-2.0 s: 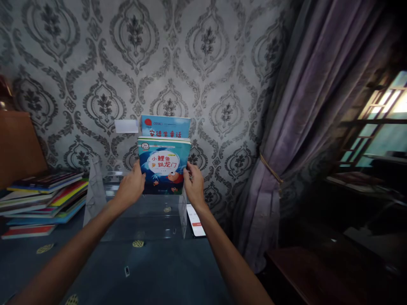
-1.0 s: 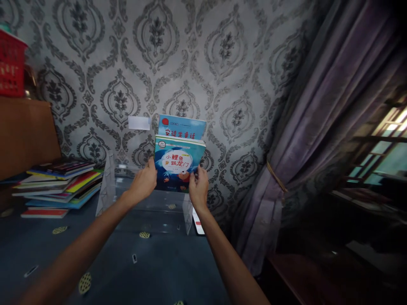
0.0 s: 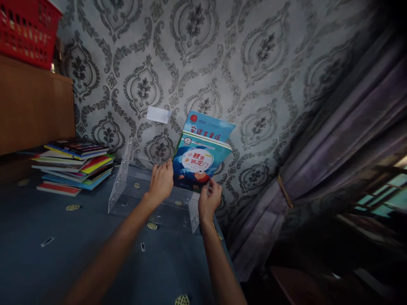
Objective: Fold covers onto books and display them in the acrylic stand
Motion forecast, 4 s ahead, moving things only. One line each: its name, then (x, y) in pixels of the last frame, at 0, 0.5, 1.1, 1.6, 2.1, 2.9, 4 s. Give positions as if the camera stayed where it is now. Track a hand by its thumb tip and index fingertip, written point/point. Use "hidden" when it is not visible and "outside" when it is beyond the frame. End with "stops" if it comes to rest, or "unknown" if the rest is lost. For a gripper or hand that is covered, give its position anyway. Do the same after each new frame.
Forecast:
right hand: (206, 186)/(207, 178) (204, 187)/(207, 178) (205, 186)/(210, 174) (205, 188)/(209, 175) (206, 180)/(214, 165) (206, 182)/(213, 168) (151, 260)/(159, 274)

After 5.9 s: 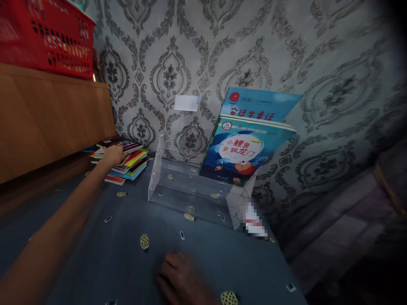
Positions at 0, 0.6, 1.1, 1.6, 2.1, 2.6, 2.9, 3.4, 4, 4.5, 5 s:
black and magenta book: (124, 147) (122, 148) (117, 145) (111, 170) (104, 212) (111, 230) (121, 220) (126, 225) (169, 262) (192, 276) (189, 277)
left hand: (127, 152)/(122, 150) (125, 152)/(120, 152) (113, 146)/(109, 148) (118, 185)/(114, 184) (120, 222)/(120, 222) (133, 249)/(126, 242) (111, 208)/(108, 204) (113, 212)/(110, 209) (142, 237)/(139, 231) (156, 245)/(153, 245) (155, 245)/(152, 247)
right hand: (158, 278)/(160, 281) (158, 277)/(159, 281) (158, 276)/(156, 280) (157, 276)/(155, 280) (156, 275)/(154, 279) (156, 275)/(154, 279) (156, 277)/(154, 280) (155, 277)/(153, 275) (159, 275)/(158, 267) (170, 265)/(167, 249) (159, 241)/(153, 223)

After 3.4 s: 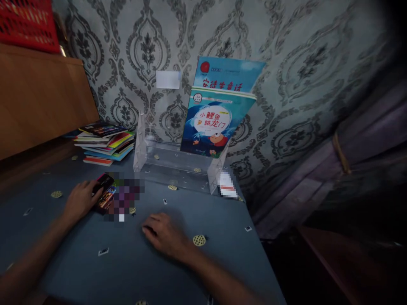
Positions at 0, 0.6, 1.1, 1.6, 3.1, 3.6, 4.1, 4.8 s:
black and magenta book: (114, 196) (146, 215) (164, 222) (164, 224) (176, 240) stops
left hand: (102, 188)/(100, 186) (130, 204)/(128, 202) (143, 208)/(141, 210) (141, 209)/(140, 211) (158, 218)/(160, 214) (160, 220)/(160, 218) (165, 226)/(165, 215) (188, 218)/(192, 215)
right hand: (141, 230)/(141, 230) (144, 228)/(145, 224) (155, 222)/(153, 212) (145, 207)/(140, 193) (166, 221)/(156, 205) (174, 213)/(168, 199) (187, 214)/(181, 201) (204, 213)/(195, 205)

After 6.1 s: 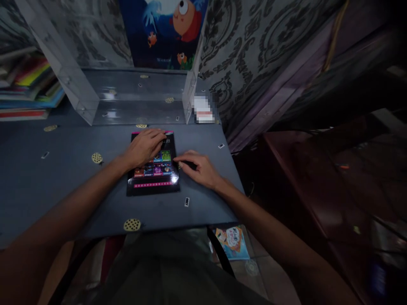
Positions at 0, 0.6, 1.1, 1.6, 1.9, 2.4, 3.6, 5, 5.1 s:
black and magenta book: (153, 163) (151, 163) (151, 163) (150, 165) (134, 166) (129, 166) (134, 164) (138, 164) (138, 162)
left hand: (162, 142)/(167, 140) (161, 143)/(167, 140) (160, 143)/(166, 141) (146, 147)/(148, 144) (143, 147)/(144, 144) (165, 156)/(155, 146) (164, 149)/(156, 149) (134, 197)/(139, 164) (137, 195)/(141, 162)
right hand: (179, 163)/(171, 161) (173, 197)/(165, 196) (138, 223)/(127, 213) (164, 214)/(156, 206) (136, 239)/(132, 231) (176, 129)/(175, 132) (179, 136)/(172, 126) (175, 140)/(167, 136) (176, 140)/(168, 135)

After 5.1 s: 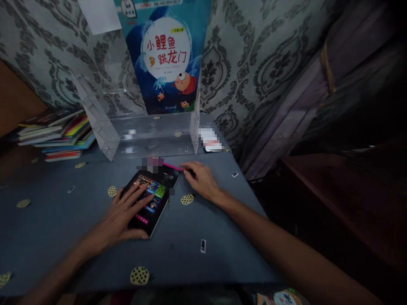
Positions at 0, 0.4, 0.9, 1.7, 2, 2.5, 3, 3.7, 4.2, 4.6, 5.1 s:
left hand: (146, 234)/(152, 196) (158, 231)/(159, 197) (154, 228)/(162, 209) (152, 226)/(161, 211) (151, 229)/(160, 212) (145, 202)/(149, 189) (146, 185)/(146, 178) (143, 179)/(144, 172) (141, 180)/(143, 171) (139, 181)/(142, 171) (145, 197)/(146, 171)
right hand: (185, 172)/(178, 167) (184, 173)/(177, 168) (165, 203)/(156, 203) (164, 214)/(156, 217) (157, 235)/(154, 240) (171, 190)/(163, 181) (178, 179)/(174, 170) (178, 179)/(174, 171) (174, 166)/(174, 158) (171, 168)/(173, 163) (170, 181)/(172, 176)

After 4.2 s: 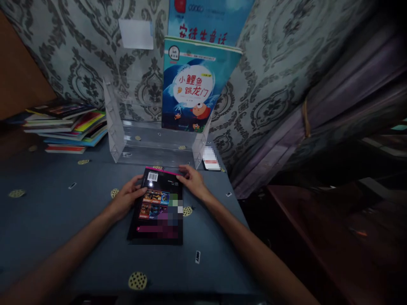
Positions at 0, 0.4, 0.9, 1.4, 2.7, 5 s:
black and magenta book: (158, 204) (157, 203) (158, 209) (159, 198) (168, 200) (170, 174)
left hand: (151, 187)/(149, 178) (149, 188)/(149, 178) (152, 204)/(152, 179) (153, 197)/(149, 171) (156, 198)/(153, 176) (160, 181)/(168, 170)
right hand: (177, 177)/(176, 169) (177, 180)/(177, 174) (176, 192)/(175, 187) (172, 211)/(172, 196) (189, 196)/(178, 192) (190, 174)/(208, 175)

